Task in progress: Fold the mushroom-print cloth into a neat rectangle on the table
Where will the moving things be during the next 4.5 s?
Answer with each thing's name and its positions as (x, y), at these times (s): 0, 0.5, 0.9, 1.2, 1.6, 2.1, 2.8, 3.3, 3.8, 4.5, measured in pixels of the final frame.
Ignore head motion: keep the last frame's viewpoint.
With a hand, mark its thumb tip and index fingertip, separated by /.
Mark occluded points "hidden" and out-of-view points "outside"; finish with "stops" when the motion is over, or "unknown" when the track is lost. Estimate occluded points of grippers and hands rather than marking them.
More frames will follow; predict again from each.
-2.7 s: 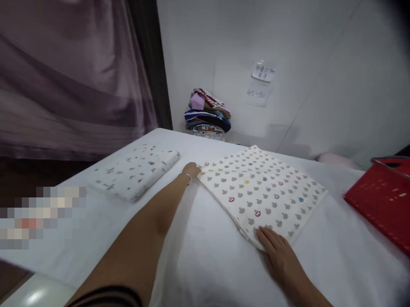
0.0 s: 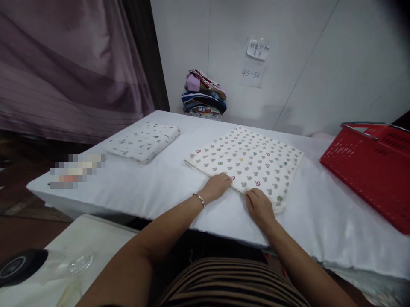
left hand: (230, 184)/(230, 187) (233, 181)/(230, 183) (232, 185)/(230, 187) (236, 189)/(234, 192) (236, 191)/(235, 191) (237, 191)/(237, 192) (241, 194)/(240, 194) (243, 195)/(241, 199) (242, 199)/(240, 201) (243, 197)/(239, 197)

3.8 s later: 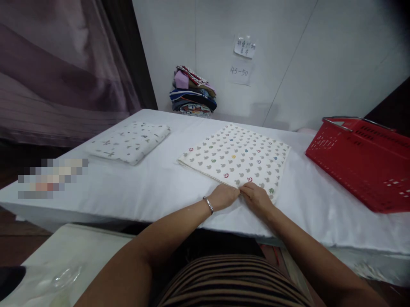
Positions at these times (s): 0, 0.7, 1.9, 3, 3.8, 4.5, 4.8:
left hand: (235, 194)/(234, 195) (236, 191)/(232, 192) (181, 164)/(183, 164) (176, 166)/(179, 167) (179, 166)/(183, 166) (187, 170)/(189, 171) (187, 171)/(189, 173)

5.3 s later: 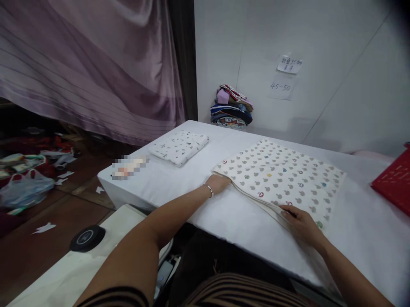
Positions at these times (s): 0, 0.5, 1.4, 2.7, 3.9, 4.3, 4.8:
left hand: (228, 184)/(227, 185) (229, 187)/(228, 189) (243, 196)/(239, 198) (252, 203)/(251, 204) (252, 199)/(255, 201) stops
right hand: (282, 212)/(277, 207) (282, 212)/(278, 209) (283, 215)/(277, 210) (283, 219)/(273, 213) (338, 248)/(329, 239) (322, 239)/(311, 233) (319, 240)/(308, 237)

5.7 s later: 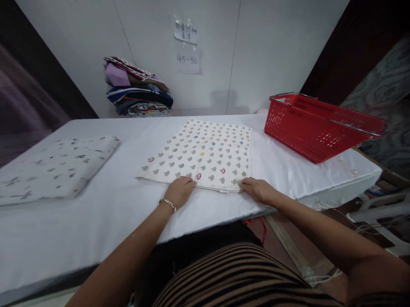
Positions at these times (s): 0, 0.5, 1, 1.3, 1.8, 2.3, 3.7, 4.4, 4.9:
left hand: (192, 186)/(196, 185) (192, 186)/(196, 185) (193, 186)/(196, 185) (194, 187)/(197, 185) (235, 191)/(232, 187) (231, 187)/(229, 189) (234, 191)/(234, 191) (180, 180)/(182, 179) (152, 191)/(156, 190)

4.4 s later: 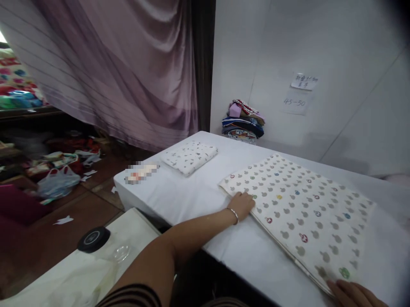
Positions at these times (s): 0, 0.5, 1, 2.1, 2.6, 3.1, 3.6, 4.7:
mushroom-print cloth: (296, 203) (297, 205) (289, 198) stops
left hand: (249, 206)/(250, 205) (224, 199)/(227, 201) (241, 188)/(243, 183) (256, 182)/(252, 172) (261, 179)/(255, 170) (268, 170)/(262, 163) (261, 184)/(258, 175) (271, 244)/(276, 234)

